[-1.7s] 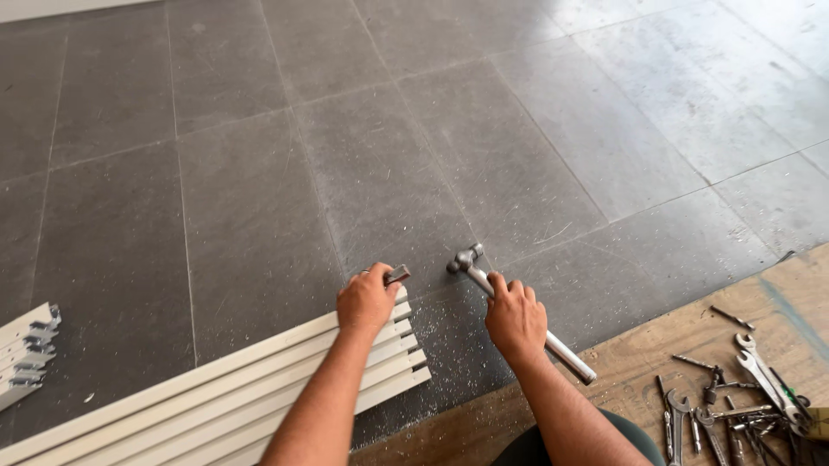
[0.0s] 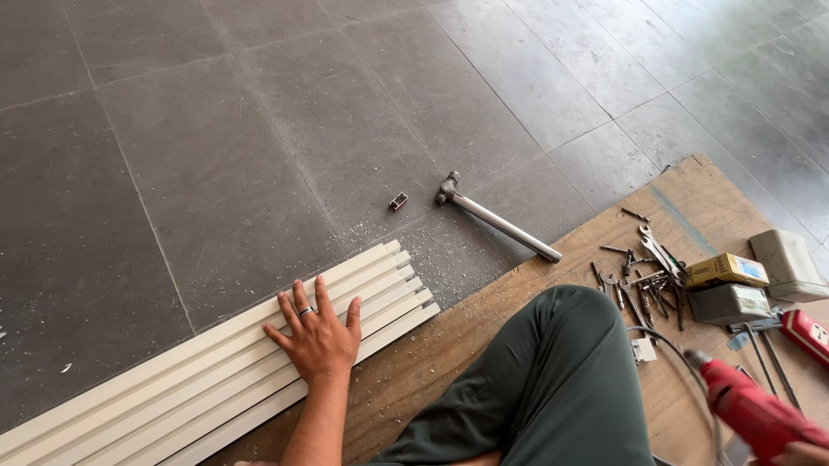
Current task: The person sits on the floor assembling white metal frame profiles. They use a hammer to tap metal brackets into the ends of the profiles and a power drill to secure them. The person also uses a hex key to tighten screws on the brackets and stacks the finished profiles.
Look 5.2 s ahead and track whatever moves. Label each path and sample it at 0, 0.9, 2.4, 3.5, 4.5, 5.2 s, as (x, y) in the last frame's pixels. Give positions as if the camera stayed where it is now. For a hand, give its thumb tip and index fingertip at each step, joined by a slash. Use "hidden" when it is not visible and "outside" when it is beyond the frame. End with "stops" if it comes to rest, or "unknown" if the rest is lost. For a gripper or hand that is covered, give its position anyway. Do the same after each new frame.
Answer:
red corded power drill: (758, 412) (492, 298) (462, 298) (468, 294) (458, 271) (448, 291)
right hand: (742, 434)/(767, 401) (520, 326)/(483, 274) (492, 308)/(436, 291) (496, 307)/(443, 285) (487, 281)/(437, 262) (473, 281)/(437, 284)

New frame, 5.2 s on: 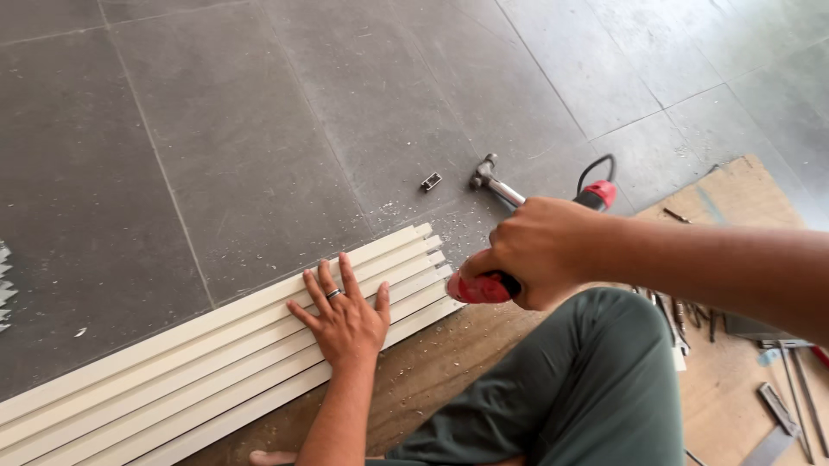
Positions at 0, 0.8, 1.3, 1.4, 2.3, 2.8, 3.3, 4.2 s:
red corded power drill: (490, 285) (501, 248) (485, 257) (483, 258) (483, 267) (487, 264) (498, 247) (492, 232)
right hand: (520, 278)/(476, 275) (527, 275)/(482, 231) (520, 260)/(460, 243) (524, 258)/(462, 245) (529, 251)/(464, 262) (531, 246)/(470, 260) (530, 272)/(475, 234) (519, 258)/(478, 211)

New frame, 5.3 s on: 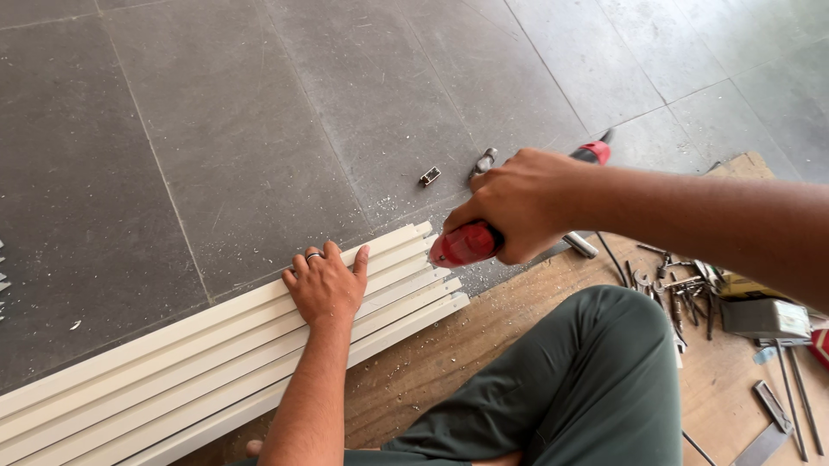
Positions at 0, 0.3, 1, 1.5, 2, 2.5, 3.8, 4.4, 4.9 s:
red corded power drill: (470, 242) (462, 254) (481, 212) (471, 212) (473, 223) (464, 226) (475, 195) (450, 198) (441, 200)
right hand: (510, 246)/(448, 230) (507, 244)/(440, 243) (510, 238)/(470, 190) (507, 235)/(462, 192) (510, 231)/(448, 209) (512, 215)/(446, 215) (500, 218)/(464, 172) (483, 216)/(447, 181) (473, 213)/(437, 181)

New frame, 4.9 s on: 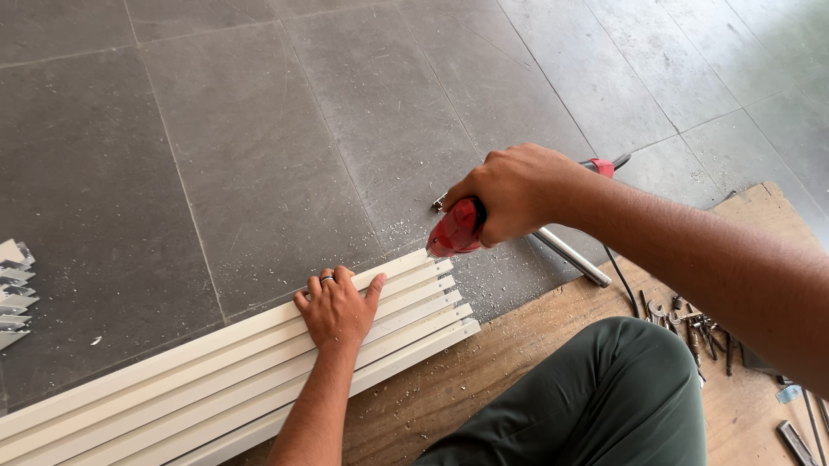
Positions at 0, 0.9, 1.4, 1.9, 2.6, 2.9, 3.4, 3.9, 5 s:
red corded power drill: (457, 228) (709, 278) outside hidden hidden hidden hidden hidden hidden
pair of white metal profiles: (272, 414) (272, 414) (272, 414) (272, 414) (182, 446) (175, 450) outside outside outside
left hand: (380, 280)/(342, 281) (376, 281)/(339, 257) (382, 320)/(344, 275) (348, 423)/(357, 327) (334, 377)/(336, 314) (339, 377)/(327, 317) (322, 398)/(296, 355) (310, 408)/(285, 363) (350, 404)/(315, 367)
right hand: (489, 241)/(454, 209) (710, 334)/(753, 276) outside (770, 463)/(825, 452) (448, 320)/(449, 278) (448, 306)/(457, 271) (450, 312)/(451, 270) (452, 325)/(453, 286) (447, 295)/(470, 308)

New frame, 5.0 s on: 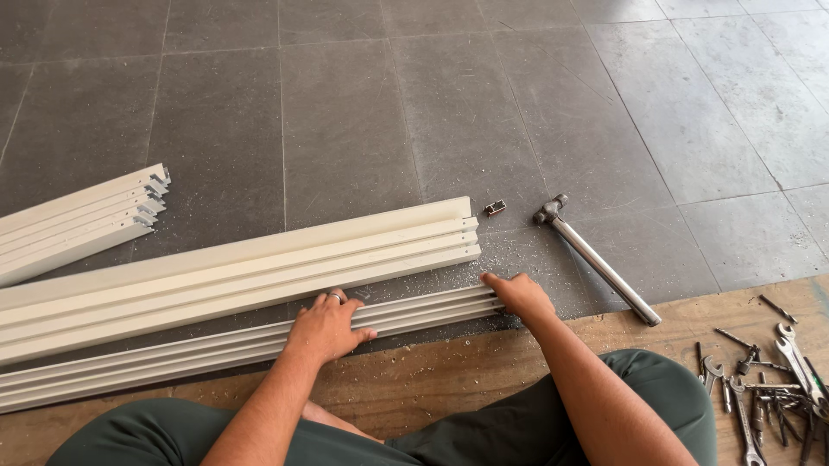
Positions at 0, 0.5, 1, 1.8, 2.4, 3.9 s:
pair of white metal profiles: (246, 346) (257, 331) stops
pair of white metal profiles: (240, 293) (244, 278) (245, 288) (459, 244) stops
pair of white metal profiles: (233, 261) (233, 261) (233, 261) (233, 261) (256, 204) (287, 254)
left hand: (377, 338)/(358, 305) (367, 317)/(350, 293) (336, 287)/(323, 262) (346, 270)/(327, 243) (334, 261)/(320, 226) (341, 256)/(343, 228)
right hand: (483, 278)/(505, 299) (465, 261)/(476, 231) (466, 257)/(482, 245) (464, 237)/(479, 211) (459, 233)/(468, 199) (482, 242)/(490, 242)

